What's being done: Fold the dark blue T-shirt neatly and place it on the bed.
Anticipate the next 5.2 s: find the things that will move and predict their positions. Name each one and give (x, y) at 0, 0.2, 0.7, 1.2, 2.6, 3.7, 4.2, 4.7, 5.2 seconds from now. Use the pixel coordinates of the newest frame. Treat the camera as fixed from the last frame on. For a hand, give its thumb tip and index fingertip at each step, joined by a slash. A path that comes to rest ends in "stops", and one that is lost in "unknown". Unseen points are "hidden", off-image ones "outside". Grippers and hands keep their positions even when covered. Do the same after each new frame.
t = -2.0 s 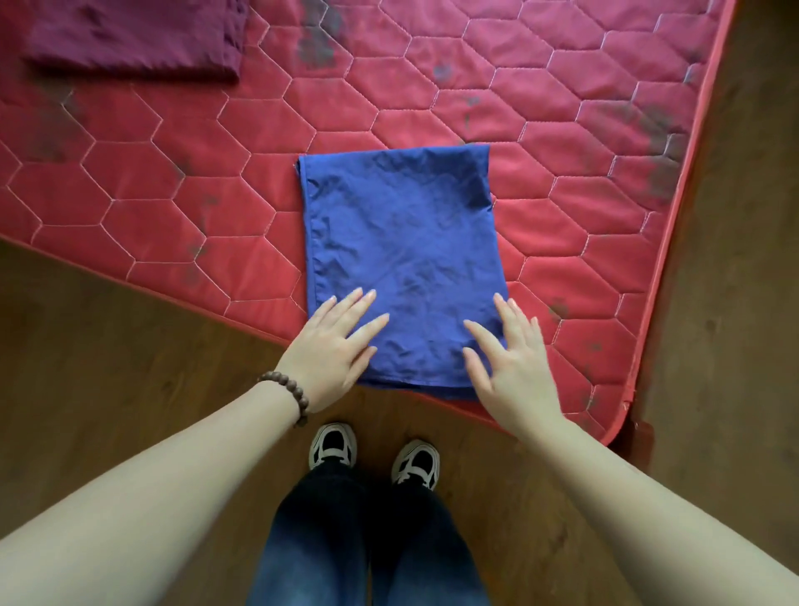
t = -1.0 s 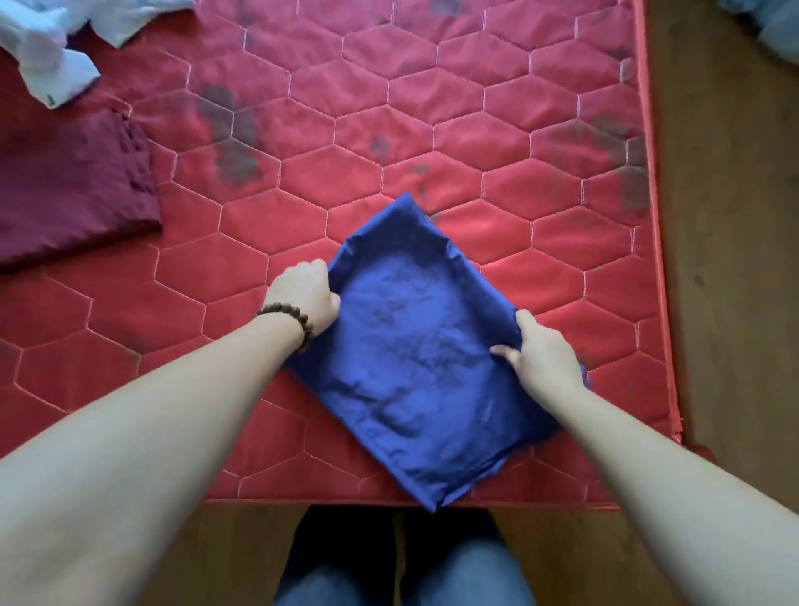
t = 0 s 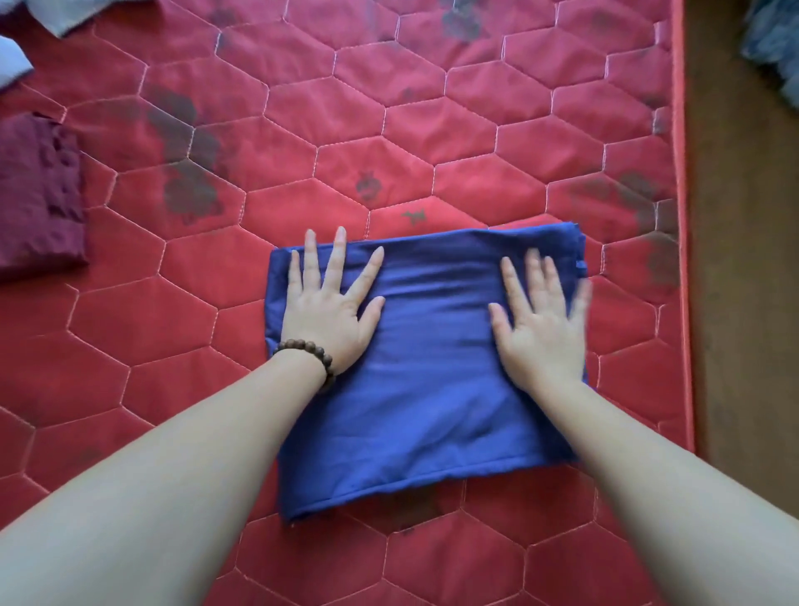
dark blue T-shirt: (427, 362) (427, 362) (427, 362) (429, 368) (373, 286) (377, 354) (393, 345) stops
left hand: (379, 296)/(375, 247) (368, 317)/(348, 258) (364, 384)/(354, 336) (345, 278)/(328, 264) (264, 427)/(284, 404) (286, 326)/(295, 290) (343, 342)/(320, 288) (364, 314)/(343, 263) (378, 376)/(371, 327)
right hand: (494, 309)/(505, 266) (501, 328)/(531, 282) (468, 391)/(476, 343) (472, 286)/(475, 243) (503, 363)/(484, 330) (475, 322)/(492, 269) (430, 280)/(437, 233) (431, 243)/(444, 210) (401, 355)/(400, 311)

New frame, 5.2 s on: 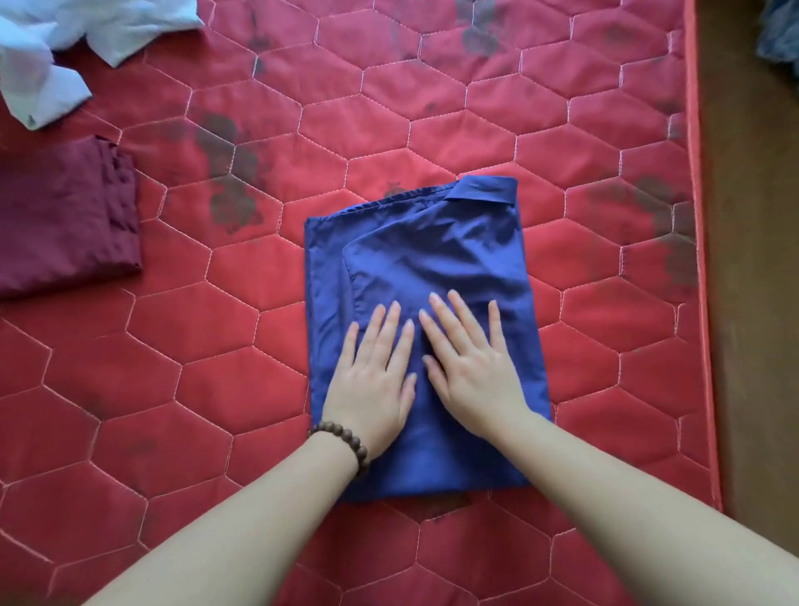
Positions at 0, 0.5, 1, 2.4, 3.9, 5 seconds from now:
dark blue T-shirt: (422, 340) (422, 340) (423, 343) (410, 259) (367, 283) outside
left hand: (409, 372)/(401, 326) (387, 435)/(391, 384) (309, 405)/(366, 382) (341, 267)/(319, 242) (280, 291)/(271, 252) outside
right hand: (429, 353)/(428, 311) (459, 427)/(455, 379) (553, 388)/(497, 363) (474, 213)/(487, 185) (447, 248)/(444, 216) (64, 205)/(56, 159)

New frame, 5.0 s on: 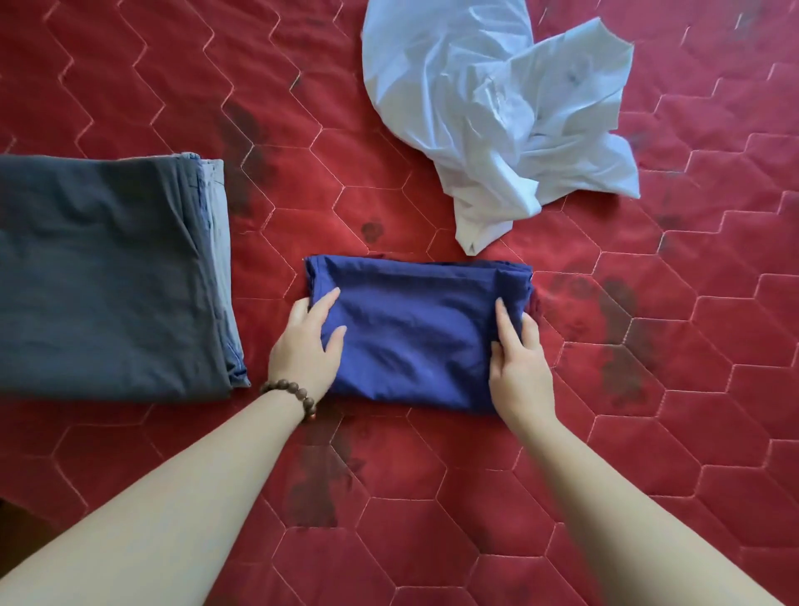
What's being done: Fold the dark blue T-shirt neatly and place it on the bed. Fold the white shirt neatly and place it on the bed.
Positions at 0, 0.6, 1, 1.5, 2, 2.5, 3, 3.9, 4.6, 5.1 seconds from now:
dark blue T-shirt: (418, 332) (441, 322) stops
white collared shirt: (489, 106) (489, 106) (489, 106) (489, 106) (489, 106) (494, 100) outside hidden hidden hidden
left hand: (340, 325)/(335, 288) (409, 341)/(404, 294) (408, 342)/(394, 285) (386, 329)/(372, 278) (377, 270)/(346, 240) (493, 95)/(478, 101) outside unknown
right hand: (495, 344)/(499, 300) (425, 337)/(430, 293) (438, 331)/(450, 285) (450, 331)/(463, 286) (502, 298)/(502, 261) (601, 92)/(600, 106) outside unknown

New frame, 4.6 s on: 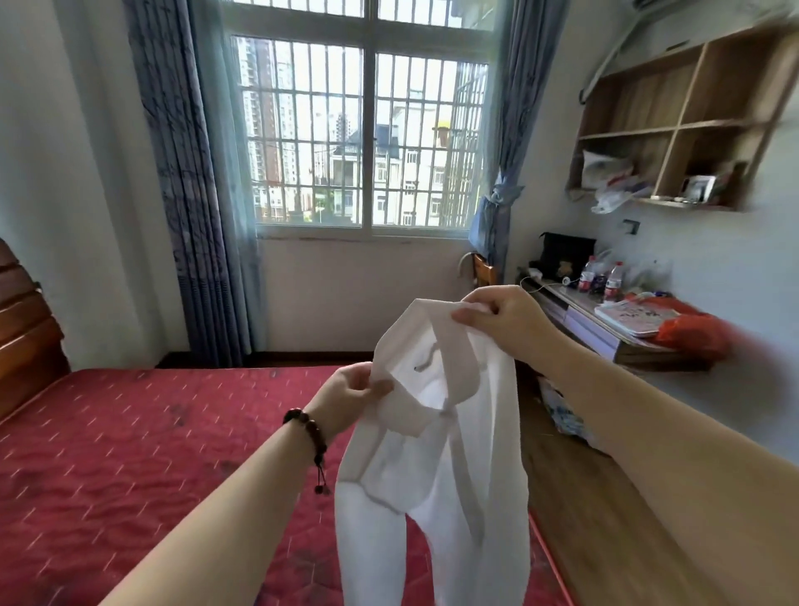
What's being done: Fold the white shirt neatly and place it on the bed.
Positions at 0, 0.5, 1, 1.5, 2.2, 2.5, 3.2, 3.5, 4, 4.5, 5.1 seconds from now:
white collared shirt: (439, 469) (419, 447) (392, 456) (376, 462) (360, 477) (371, 467) (373, 462) (394, 448) (453, 420) (445, 407) (375, 344)
left hand: (389, 384)/(395, 382) (386, 316)/(353, 330) (373, 294)/(366, 314) (409, 330)/(399, 310) (389, 325)/(376, 315) (382, 370)/(351, 378) (370, 393)/(348, 398) (377, 440)/(374, 439) (354, 441)/(346, 443) (302, 388)/(291, 390) (271, 320)/(269, 333)
right hand: (452, 311)/(452, 314) (471, 300)/(473, 306) (438, 295)/(448, 304) (410, 296)/(398, 307) (404, 315)/(399, 307) (426, 283)/(429, 282) (420, 286)/(422, 284) (416, 266)/(421, 270) (519, 246)/(527, 250) (521, 282)/(526, 282) (453, 268)/(453, 269)

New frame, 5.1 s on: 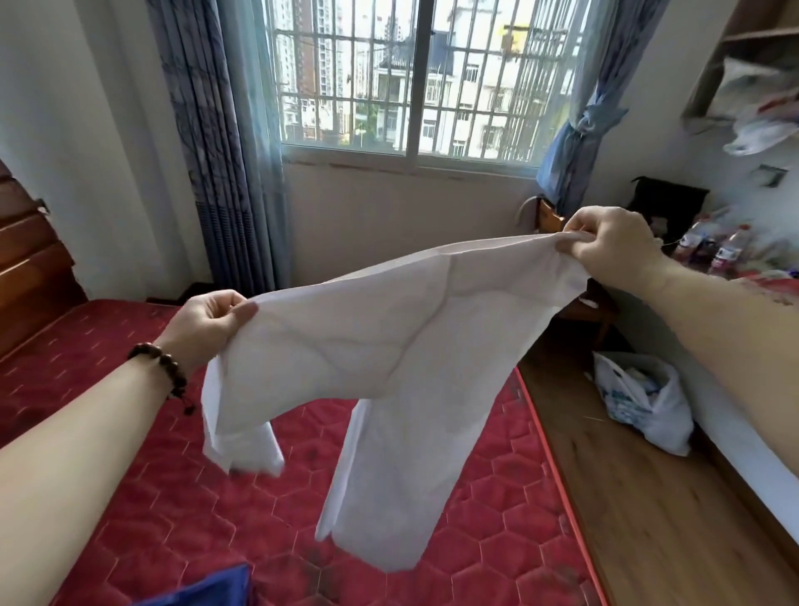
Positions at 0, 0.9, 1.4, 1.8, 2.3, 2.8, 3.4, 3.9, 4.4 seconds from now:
white collared shirt: (418, 375) outside outside outside (414, 571) (413, 579) (417, 598) stops
left hand: (256, 304)/(254, 322) outside (270, 586)/outside (300, 560)/(291, 579) (351, 513)/(327, 494) (383, 490)/(371, 499) (417, 514)/(408, 488) (414, 544)/(413, 516) outside
right hand: (562, 240)/(563, 242) outside (522, 459)/(526, 463) (470, 481)/(472, 482) (441, 477)/(446, 447) (434, 479)/(451, 479) (417, 502)/(421, 477) (429, 540)/(427, 522) outside/(430, 602)

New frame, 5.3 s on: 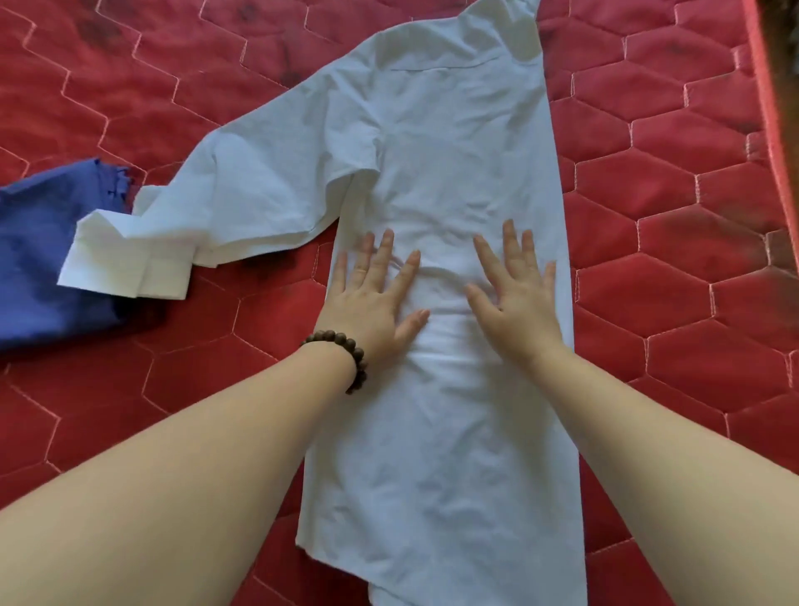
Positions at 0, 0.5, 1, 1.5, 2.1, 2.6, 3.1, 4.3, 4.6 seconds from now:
white collared shirt: (447, 275) (447, 275) (440, 260) (442, 255) (448, 254) (446, 266) (443, 319) (436, 346) (436, 346)
left hand: (427, 304)/(415, 242) (373, 468)/(355, 405) (341, 560)/(358, 508) (337, 532)/(343, 521) (313, 554)/(325, 526) (302, 535)/(339, 486) outside/(335, 576) (436, 462)/(433, 401) (426, 351)/(408, 293)
right hand: (465, 285)/(475, 233) (492, 471)/(505, 415) outside/(449, 517) (491, 605)/(513, 533) outside/(537, 533) outside/(533, 542) outside (449, 475)/(446, 431) (463, 366)/(466, 318)

